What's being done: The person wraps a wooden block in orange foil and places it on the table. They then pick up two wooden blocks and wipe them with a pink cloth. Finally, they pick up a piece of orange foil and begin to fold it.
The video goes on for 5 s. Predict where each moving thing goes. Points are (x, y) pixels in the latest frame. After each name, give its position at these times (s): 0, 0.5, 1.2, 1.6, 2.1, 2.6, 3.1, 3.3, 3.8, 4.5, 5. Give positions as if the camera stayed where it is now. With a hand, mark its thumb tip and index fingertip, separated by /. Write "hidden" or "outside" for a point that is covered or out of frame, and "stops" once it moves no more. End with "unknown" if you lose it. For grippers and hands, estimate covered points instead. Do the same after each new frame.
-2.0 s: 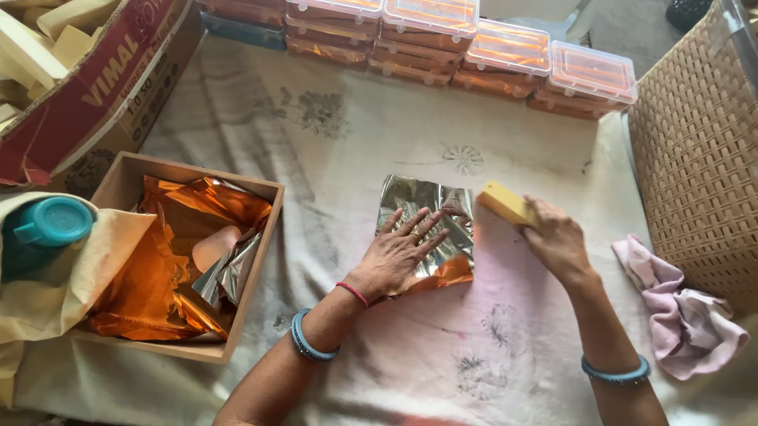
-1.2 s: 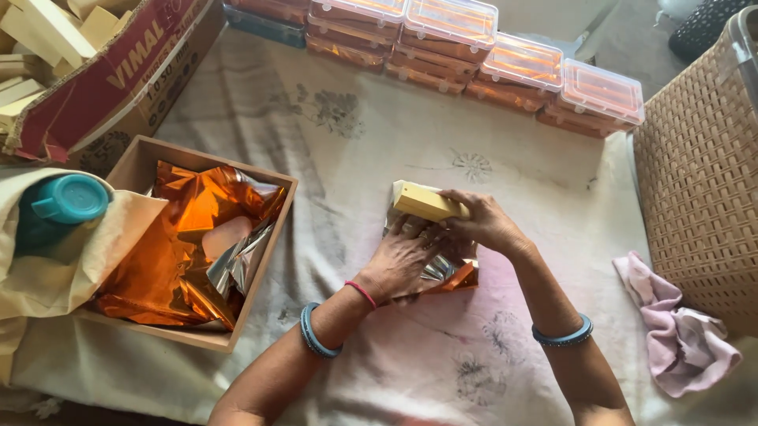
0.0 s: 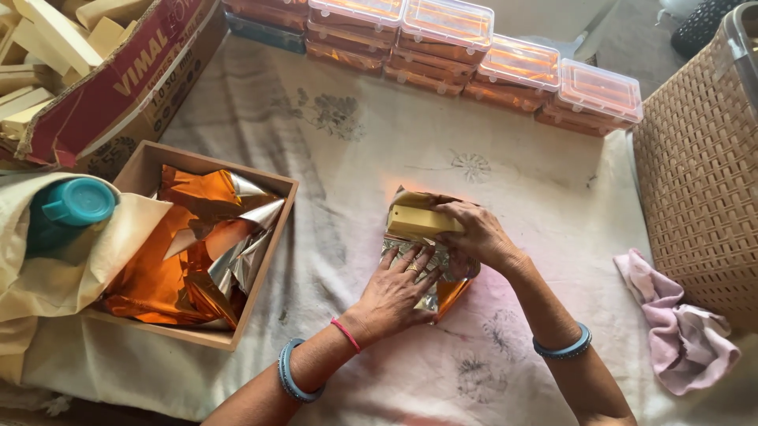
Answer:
pale wooden block: (424, 222) (433, 224) (422, 228) (432, 229) (422, 236) (441, 237) hidden hidden hidden hidden hidden
orange and silver foil sheet: (429, 257) (438, 258) (433, 257) (437, 250) (433, 248) (442, 244) (452, 233) (449, 233) (449, 247) (436, 243) (442, 234)
left hand: (437, 319)/(441, 265) (438, 318)/(442, 265) (435, 306)/(437, 267) (424, 236)/(423, 220) (429, 294)/(440, 267) (427, 233)/(438, 224) (428, 231)/(438, 221) (430, 232)/(439, 220) (428, 248)/(439, 231) (456, 306)/(463, 274) (462, 331)/(468, 286)
right hand: (437, 238)/(435, 208) (444, 216)/(447, 185) (450, 239)/(450, 221) (450, 239)/(449, 223) (447, 247)/(445, 227) (456, 235)/(457, 222) (485, 218)/(483, 217) (480, 225)/(478, 221) (478, 238)/(472, 222) (472, 245)/(472, 223) (480, 234)/(486, 206)

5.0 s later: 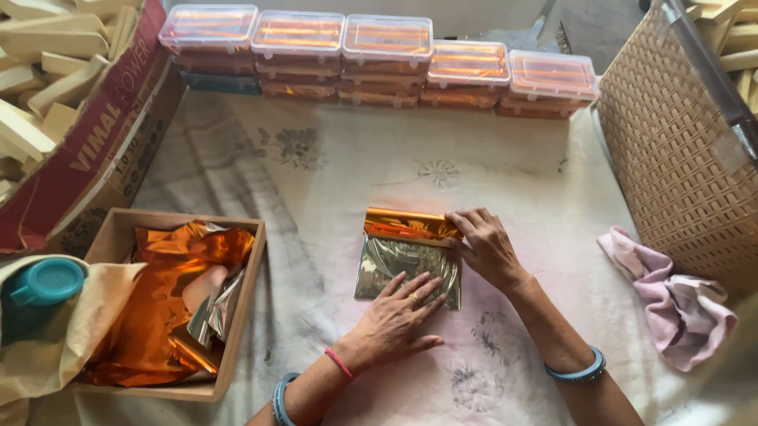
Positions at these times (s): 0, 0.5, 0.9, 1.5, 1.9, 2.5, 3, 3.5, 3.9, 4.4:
orange and silver foil sheet: (410, 248) (415, 252) (417, 238) (414, 237) (415, 224) (412, 244) (414, 237) (419, 234) (422, 240) (415, 240)
left hand: (442, 342)/(443, 295) (400, 233)/(399, 208) (393, 236)/(401, 212) (353, 235)/(356, 195) (420, 242)/(416, 193) (394, 288)/(392, 289) (386, 207)/(389, 196) (391, 243)/(397, 213) (405, 255)/(406, 222) (379, 256)/(386, 242)

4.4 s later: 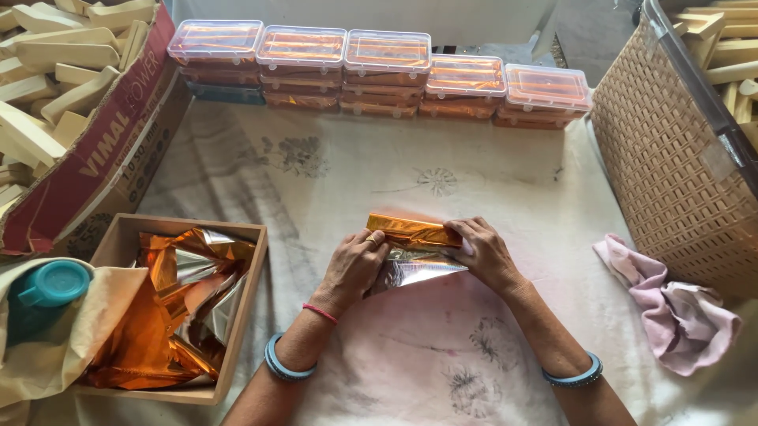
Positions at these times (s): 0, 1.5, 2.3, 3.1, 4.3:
left hand: (379, 259)/(385, 245) (402, 280)/(414, 270) (401, 250)/(399, 251) (393, 242)/(396, 212) (393, 241)/(396, 221)
right hand: (443, 253)/(446, 223) (445, 252)/(444, 223) (442, 254)/(445, 223) (448, 250)/(448, 222) (457, 309)/(450, 301)

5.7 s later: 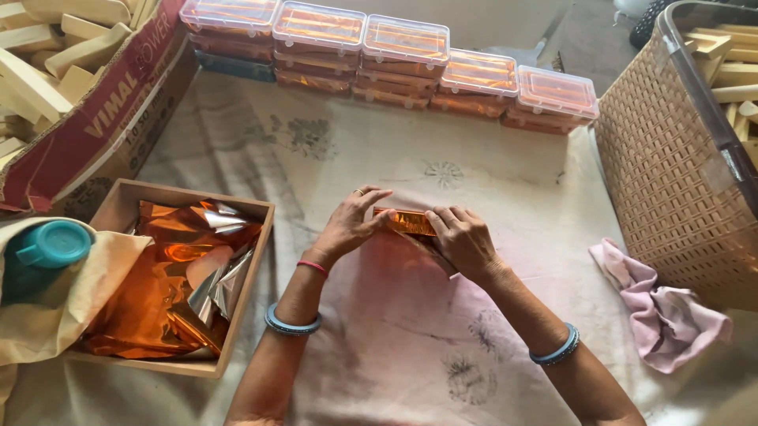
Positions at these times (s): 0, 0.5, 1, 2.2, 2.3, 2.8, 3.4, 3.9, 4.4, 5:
left hand: (394, 214)/(391, 191) (390, 231)/(391, 208) (390, 233)/(393, 207) (376, 235)/(384, 210) (380, 235)/(382, 211) (369, 234)/(378, 213) (393, 234)/(384, 199) (389, 244)/(384, 205) (385, 249)/(384, 221) (389, 237)/(384, 214)
right hand: (430, 232)/(430, 212) (426, 241)/(433, 212) (432, 240)/(432, 217) (434, 245)/(431, 216) (433, 243)/(434, 211) (437, 241)/(439, 218) (437, 244)/(441, 223) (437, 251)/(435, 222) (433, 253)/(437, 223) (438, 248)/(434, 226)

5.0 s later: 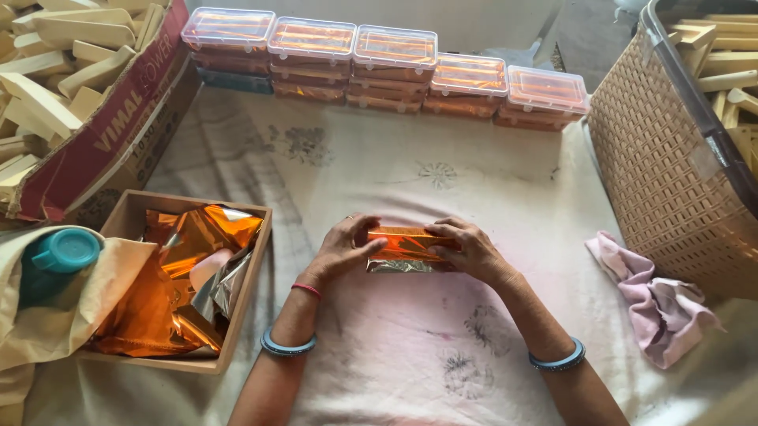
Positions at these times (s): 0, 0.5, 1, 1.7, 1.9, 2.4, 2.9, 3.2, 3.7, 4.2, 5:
orange and silver foil sheet: (407, 245) (406, 249) (418, 250) (547, 192) (576, 185) (591, 192) stops
pink cloth: (651, 302) (651, 302) (651, 302) (651, 302) (651, 302) (651, 302) (694, 342) (693, 330) stops
left hand: (383, 239)/(378, 217) (377, 262)/(376, 234) (378, 256)/(382, 228) (433, 294)/(437, 288) (435, 289)/(438, 286) (431, 289)/(437, 283) (431, 289)/(435, 282) (429, 290)/(434, 282) stops
right hand: (432, 249)/(427, 227) (428, 262)/(425, 230) (442, 265)/(435, 236) (553, 220)/(575, 198) (579, 211)/(604, 189) (584, 231)/(639, 207) (600, 296)/(619, 284) (655, 258)/(665, 250) outside outside outside

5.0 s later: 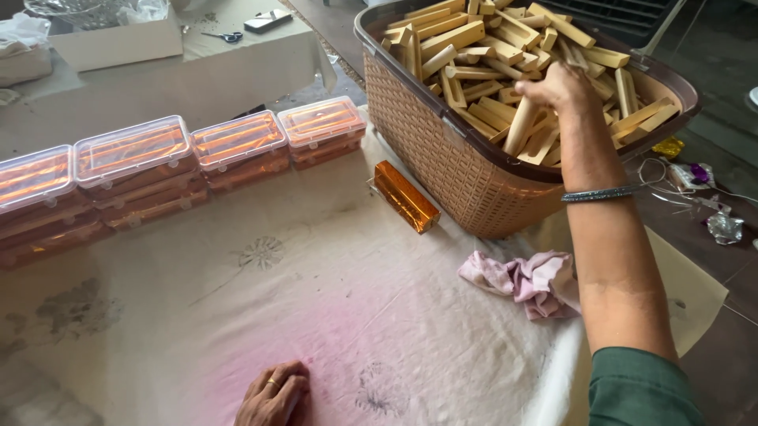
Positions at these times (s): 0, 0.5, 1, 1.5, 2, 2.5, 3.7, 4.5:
slotted wooden block: (522, 121) (529, 123) (519, 89) (296, 279) (299, 301) (310, 304) (291, 356) (270, 361)
slotted wooden block: hidden hidden (519, 57) (300, 291) (292, 318) (305, 329) (321, 330) hidden
pink cloth: (525, 282) (525, 282) (525, 282) (525, 282) (525, 282) (525, 282) (502, 271) (247, 347)
left hand: (302, 391)/(303, 384) (301, 392)/(302, 382) (301, 393)/(301, 384) (309, 397)/(306, 379) (305, 377)/(301, 356) (303, 336)/(311, 321) (271, 340)/(282, 314) (251, 337)/(274, 329)
right hand: (523, 85)/(552, 79) (509, 100)/(525, 97) (597, 22)/(596, 56) (321, 273)/(334, 273) (319, 327)/(318, 299) (331, 327)/(325, 301) (511, 285)/(521, 260) (270, 345)/(259, 324)

